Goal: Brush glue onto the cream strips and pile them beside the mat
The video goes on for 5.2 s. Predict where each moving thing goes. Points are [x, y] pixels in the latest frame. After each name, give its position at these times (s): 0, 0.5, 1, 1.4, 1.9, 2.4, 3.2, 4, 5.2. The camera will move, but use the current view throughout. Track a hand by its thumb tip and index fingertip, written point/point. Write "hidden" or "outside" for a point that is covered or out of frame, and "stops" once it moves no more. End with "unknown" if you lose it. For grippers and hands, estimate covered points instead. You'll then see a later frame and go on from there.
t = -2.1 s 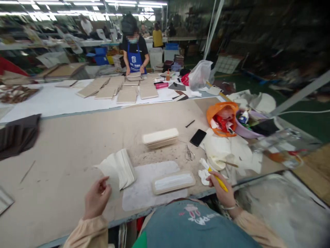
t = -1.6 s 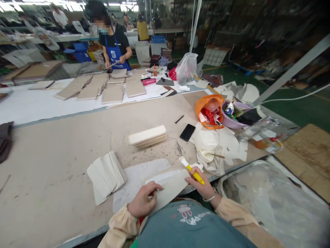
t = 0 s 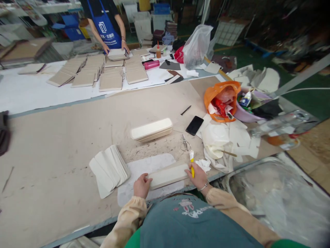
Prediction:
yellow-handled glue brush: [192, 165] [192, 165] [191, 164] [193, 163] [189, 169] [198, 171] [199, 172] [190, 136] [180, 118]
cream strip: [168, 175] [167, 175] [168, 175] [170, 175] [170, 175] [170, 175] [167, 178] [159, 152] [151, 128]
beige backing strip: [168, 178] [168, 178] [169, 177] [171, 178] [174, 183] [172, 189] [170, 192] [160, 157] hidden
left hand: [150, 178]/[148, 175] [150, 177]/[147, 175] [150, 178]/[148, 177] [156, 175]/[153, 176] [162, 165]/[158, 163] [152, 170]/[146, 160] [149, 173]/[145, 165] [138, 156]/[137, 154] [134, 145]/[131, 141]
right hand: [188, 170]/[189, 169] [188, 171]/[189, 168] [188, 170]/[189, 167] [189, 171]/[191, 168] [186, 183]/[191, 175] [192, 181]/[198, 174] [193, 181]/[199, 175] [182, 143]/[188, 139] [176, 124]/[178, 123]

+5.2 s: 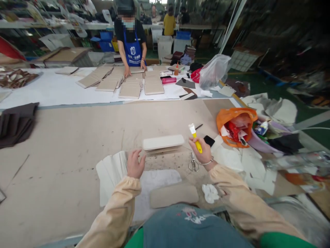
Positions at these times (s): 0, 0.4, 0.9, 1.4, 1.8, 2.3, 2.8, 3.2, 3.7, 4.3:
yellow-handled glue brush: [196, 139] [199, 193] [171, 202] [171, 201] [194, 197] [197, 200] [171, 206] [193, 202] [209, 198] [212, 193]
left hand: [145, 157]/[143, 152] [157, 216]/[153, 191] [158, 211]/[156, 193] [158, 209]/[155, 192] stops
right hand: [191, 144]/[193, 144] [198, 194]/[194, 192] [171, 204]/[168, 204] [170, 203]/[167, 203] [192, 197]/[189, 196] [194, 201]/[191, 200] [171, 208]/[168, 208] [192, 204]/[189, 203] [208, 200]/[205, 198] [209, 193]/[206, 191]

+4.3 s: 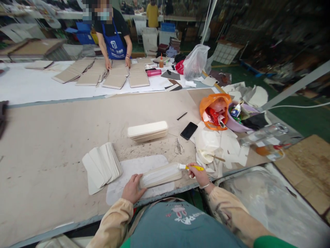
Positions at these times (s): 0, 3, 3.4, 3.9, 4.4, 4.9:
yellow-handled glue brush: [191, 167] [198, 173] [200, 170] [192, 171] [183, 164] [180, 163]
cream strip: hidden hidden [95, 173] [167, 191] [161, 175] [159, 175]
right hand: [189, 167]/[187, 167] [195, 174]/[196, 169] [196, 172]/[195, 168] [186, 177]/[191, 175] [179, 168]/[181, 168] [177, 166]/[179, 167]

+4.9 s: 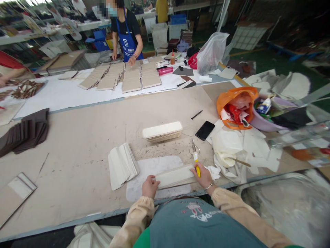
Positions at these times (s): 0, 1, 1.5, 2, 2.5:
yellow-handled glue brush: [197, 165] [185, 175] [199, 166] stops
right hand: [193, 168]/[195, 169] [186, 180]/[184, 181] [196, 170]/[197, 169] stops

